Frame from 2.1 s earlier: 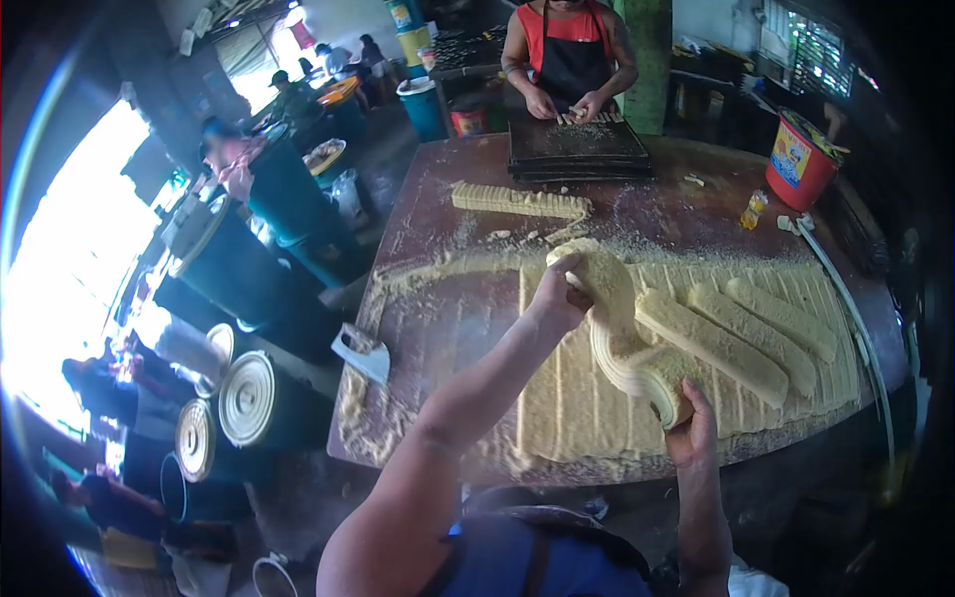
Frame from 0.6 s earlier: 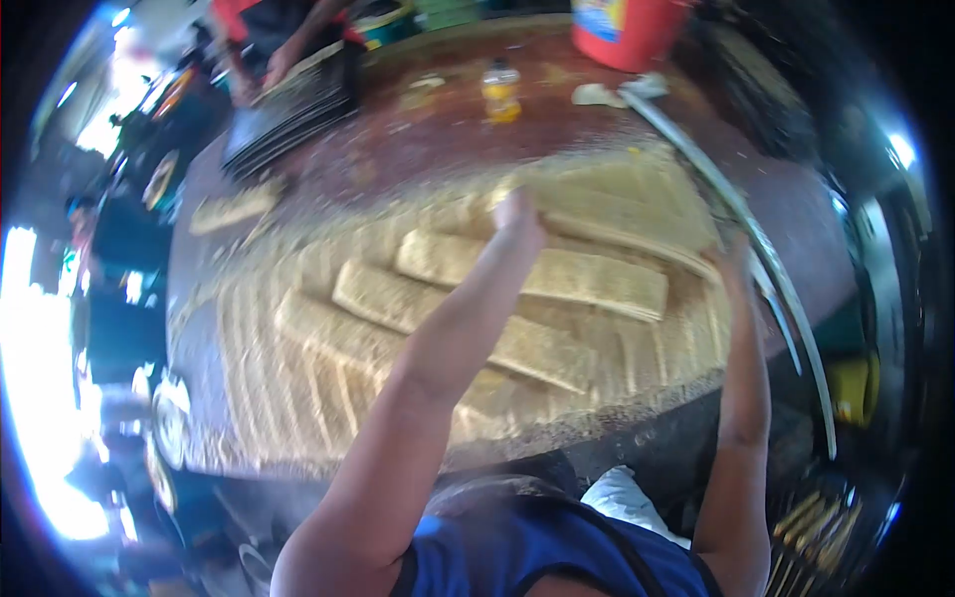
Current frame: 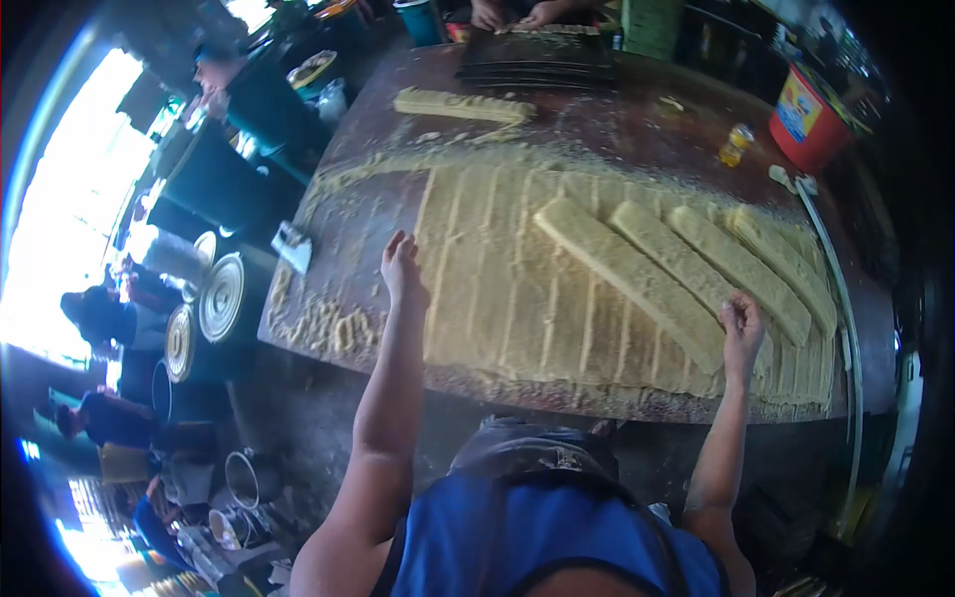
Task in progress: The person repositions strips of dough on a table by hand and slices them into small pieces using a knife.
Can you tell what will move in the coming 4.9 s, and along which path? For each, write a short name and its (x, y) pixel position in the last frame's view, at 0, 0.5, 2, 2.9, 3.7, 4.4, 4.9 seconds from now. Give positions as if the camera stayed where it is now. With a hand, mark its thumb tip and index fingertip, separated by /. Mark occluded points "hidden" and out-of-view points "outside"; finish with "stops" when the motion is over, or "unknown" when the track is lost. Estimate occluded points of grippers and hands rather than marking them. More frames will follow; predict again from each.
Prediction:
long layered dough strip: (443, 269) (443, 269) (440, 261) (504, 240) (595, 294) stops
left hand: (406, 237)/(399, 232) (351, 299)/(314, 309) (451, 183)/(447, 187) (438, 166)/(456, 171) (450, 186)/(438, 175) (477, 172)/(475, 182) (482, 177)/(487, 183)
right hand: (727, 305)/(731, 295) (607, 254)/(610, 243) (390, 314)/(414, 329) (552, 299)/(564, 295) (673, 366)/(703, 369) (439, 353)/(441, 354) (451, 332)/(462, 347)

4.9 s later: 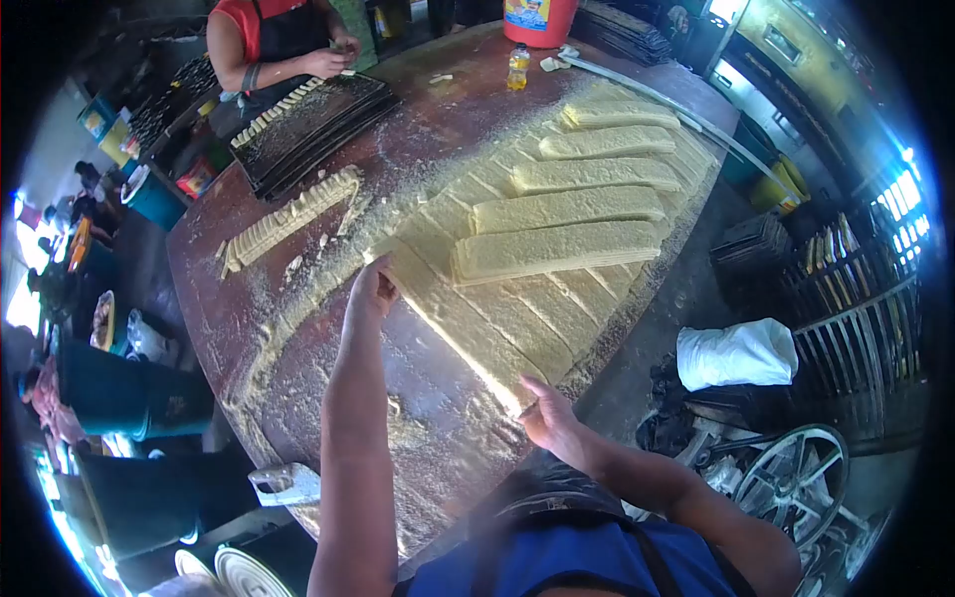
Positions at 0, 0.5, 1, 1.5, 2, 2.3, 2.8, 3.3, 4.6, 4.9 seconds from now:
long layered dough strip: (455, 328) (448, 310) (536, 224) (646, 148) (648, 119) (598, 88) (537, 103) stops
left hand: (385, 254)/(389, 257) (361, 269)/(378, 264) (402, 190)/(413, 189) (590, 114)/(581, 120) (597, 97)/(591, 99) (546, 79)/(536, 79) (492, 109)/(481, 112) (500, 147)/(463, 153) (387, 264)/(386, 266) (415, 234)/(413, 244)
right hand: (520, 379)/(525, 383) (519, 335)/(515, 329) (639, 205)/(602, 202) (699, 144)/(686, 143) (697, 108)/(686, 108) (640, 66)/(630, 67) (573, 74)/(564, 77) (609, 93)/(602, 81) (564, 292)/(551, 283) (576, 393)/(563, 392)

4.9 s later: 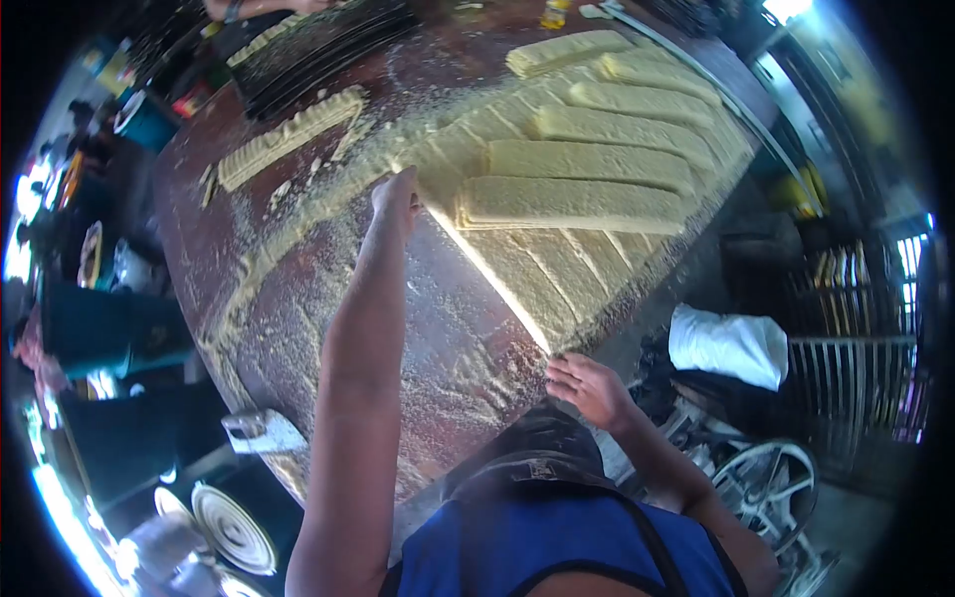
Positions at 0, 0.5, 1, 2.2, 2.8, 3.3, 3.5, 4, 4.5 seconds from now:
long layered dough strip: (485, 257) (485, 248) (484, 251) (421, 396) (418, 402) (423, 399) (424, 397) (414, 403) (414, 406)
left hand: (418, 166)/(415, 177) (431, 163)/(422, 170) (408, 168)/(418, 167) (437, 421)/(392, 377) (458, 411)/(427, 369) (499, 370)/(477, 330) (500, 372)/(479, 328) (493, 377)/(476, 337) (508, 378)/(493, 335)
right hand: (575, 367)/(560, 361) (561, 324)/(561, 327) (545, 310)/(556, 293) (517, 315)/(513, 300) (509, 320)/(507, 306) (509, 331)/(499, 309) (510, 331)/(501, 313) (514, 324)/(507, 309) (498, 331)/(498, 317)

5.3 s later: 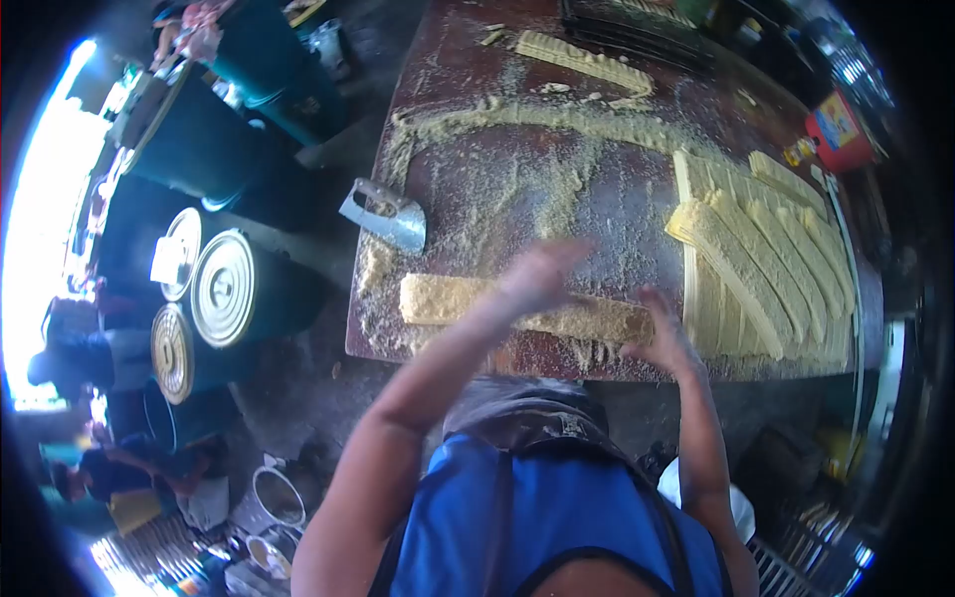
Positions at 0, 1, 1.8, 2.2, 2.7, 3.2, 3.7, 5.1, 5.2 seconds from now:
metal dough cutter with handle: (385, 215) (644, 254) (656, 313) (657, 343) (620, 356) (619, 329) (675, 345) (678, 345) (670, 339)
small dough end piece: hidden hidden hidden hidden hidden (670, 309) hidden (741, 192) (787, 169)
left hand: (587, 305)/(595, 239) (601, 330)/(622, 277) (643, 350)/(661, 302) (636, 346)/(657, 302) (645, 324)/(651, 310) (648, 323)/(647, 312) (667, 325)/(660, 310) (736, 201)/(731, 194) (751, 186)/(750, 173)
right hand: (629, 343)/(642, 292) (684, 262)/(677, 259) (678, 326)/(688, 321) (698, 327)/(696, 332) (666, 349)/(674, 352) (663, 331)/(670, 325) (730, 356)/(735, 354) (728, 363)/(737, 347) (724, 349)/(734, 332)

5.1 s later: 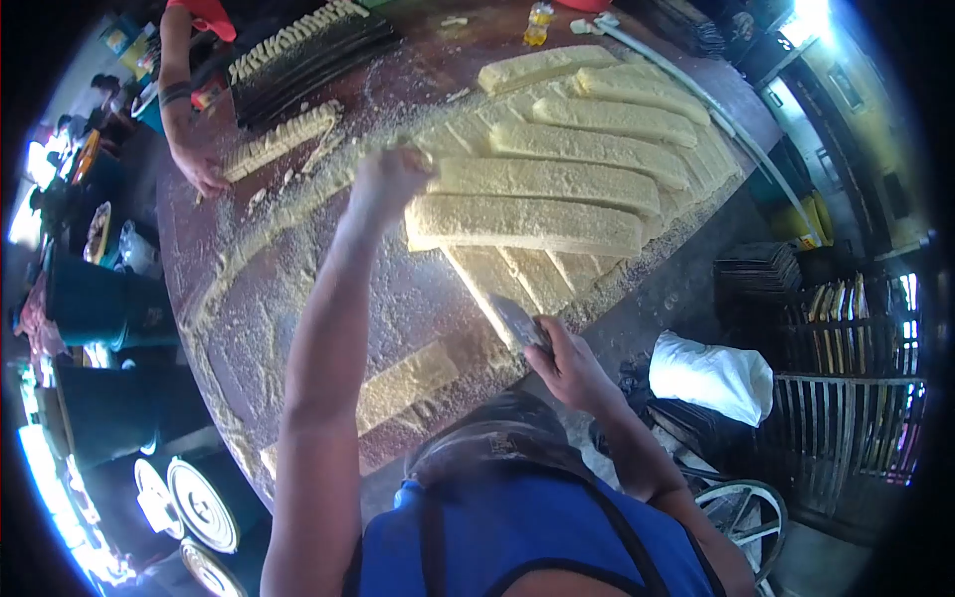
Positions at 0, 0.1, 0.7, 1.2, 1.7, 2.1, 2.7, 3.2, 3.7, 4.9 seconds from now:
metal dough cutter with handle: (518, 325) (506, 322) (437, 371) (425, 354) (415, 359) (414, 376) (406, 379) (401, 369) (397, 371) (382, 373)
small dough end piece: (424, 164) (441, 94) hidden hidden hidden hidden hidden hidden hidden hidden
left hand: (431, 174)/(427, 169) (419, 154)/(412, 139) (421, 368)/(420, 352) (414, 366)/(416, 360) (411, 372)/(410, 362) (402, 375)/(401, 363) (394, 380)/(392, 368) (386, 380)/(384, 369) (382, 389)/(382, 379) (364, 397)/(366, 387)
right hand: (530, 353)/(538, 322) (516, 342)/(520, 311) (445, 397)/(456, 380) (436, 377)/(443, 362) (426, 387)/(436, 375) (421, 402)/(433, 394) (412, 403)/(424, 392) (406, 395)/(417, 384) (401, 394)/(412, 382) (391, 404)/(400, 390)

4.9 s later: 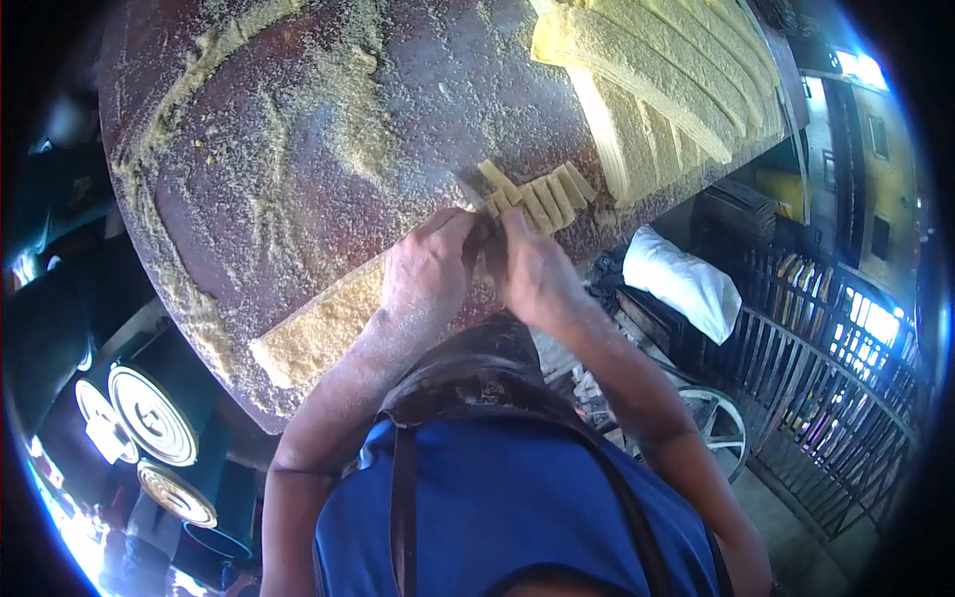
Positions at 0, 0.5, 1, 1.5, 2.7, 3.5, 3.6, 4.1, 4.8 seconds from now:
metal dough cutter with handle: (480, 209) (494, 250) (476, 227) (455, 225) (429, 241) (433, 263) (428, 294) (418, 277) (395, 318)
left hand: (469, 244)/(473, 228) (457, 254)/(460, 237) (449, 259)/(449, 235) (445, 259)/(444, 240) (411, 277)/(417, 257) (392, 288)/(394, 261) (390, 291)/(390, 266) (384, 299)/(380, 272) (364, 312)/(362, 282)
right hand: (492, 256)/(507, 237) (496, 285)/(513, 270) (488, 277)/(504, 235) (470, 286)/(484, 255) (450, 302)/(465, 286) (442, 315)/(462, 300) (437, 338)/(459, 323) (426, 330)/(449, 310) (404, 356)/(428, 340)

